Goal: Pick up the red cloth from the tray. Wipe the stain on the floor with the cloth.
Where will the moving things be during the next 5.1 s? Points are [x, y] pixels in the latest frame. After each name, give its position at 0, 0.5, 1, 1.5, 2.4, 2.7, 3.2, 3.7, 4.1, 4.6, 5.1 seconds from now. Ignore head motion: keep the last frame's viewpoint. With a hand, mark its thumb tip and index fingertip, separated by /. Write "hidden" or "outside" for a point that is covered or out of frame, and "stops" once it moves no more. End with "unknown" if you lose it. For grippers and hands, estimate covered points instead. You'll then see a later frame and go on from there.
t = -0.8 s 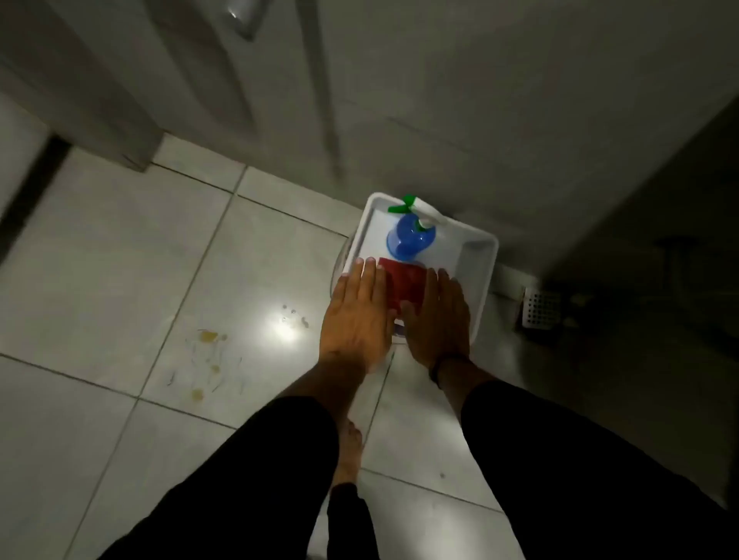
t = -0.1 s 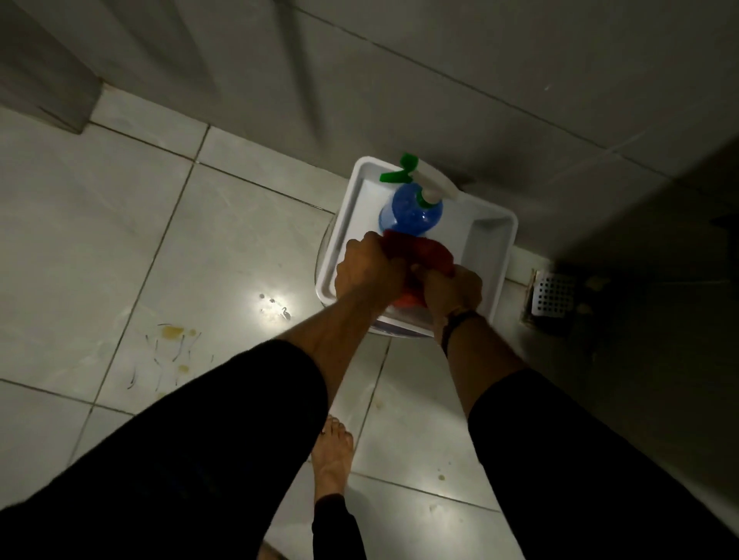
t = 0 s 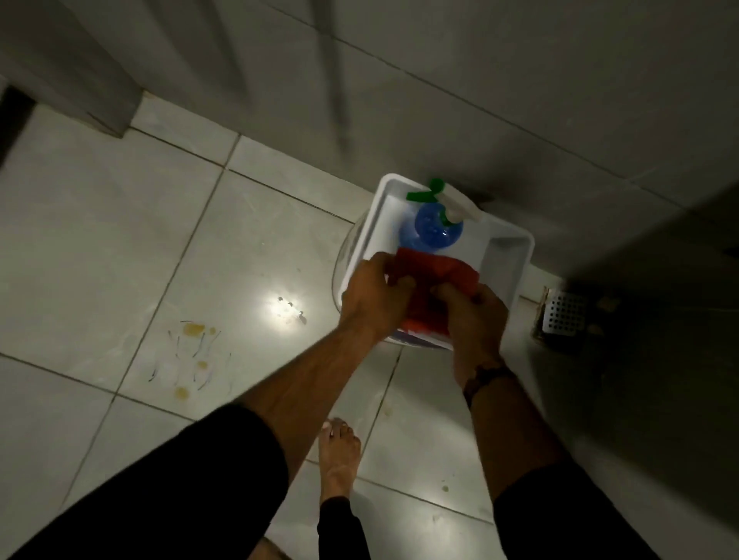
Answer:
red cloth: [431, 290] [254, 402] [174, 326] [147, 364] [191, 342] [231, 382] [220, 363] [184, 403] [131, 377] [203, 312] [224, 320]
left hand: [405, 277]/[401, 265] [206, 392]/[205, 369] [154, 415]/[118, 408] [157, 417]/[124, 411] stops
right hand: [434, 293]/[440, 283] [240, 400]/[239, 384] [170, 330]/[171, 311] [155, 393]/[134, 367] [193, 361]/[178, 332] [233, 388]/[216, 363] [226, 380]/[208, 356] [195, 414]/[172, 398] [144, 399]/[122, 380] [199, 328]/[191, 297] [215, 335]/[204, 306]

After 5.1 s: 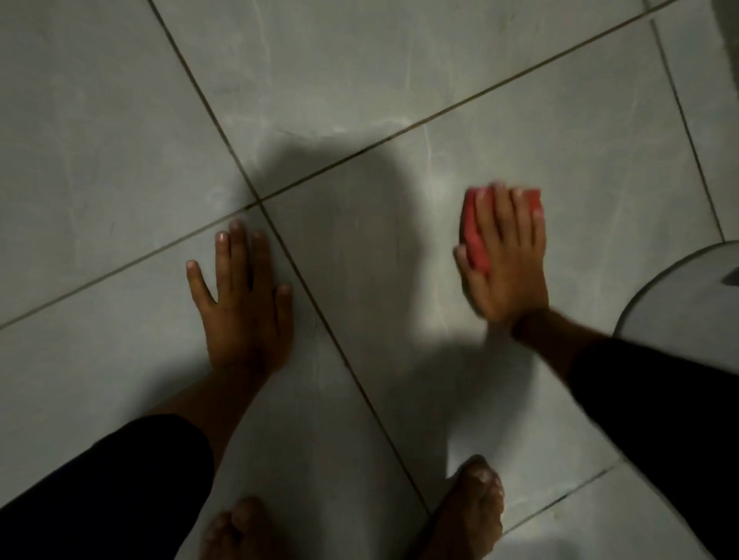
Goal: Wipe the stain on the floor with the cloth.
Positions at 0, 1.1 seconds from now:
red cloth: [501, 227] outside
right hand: [450, 235]/[470, 182] outside

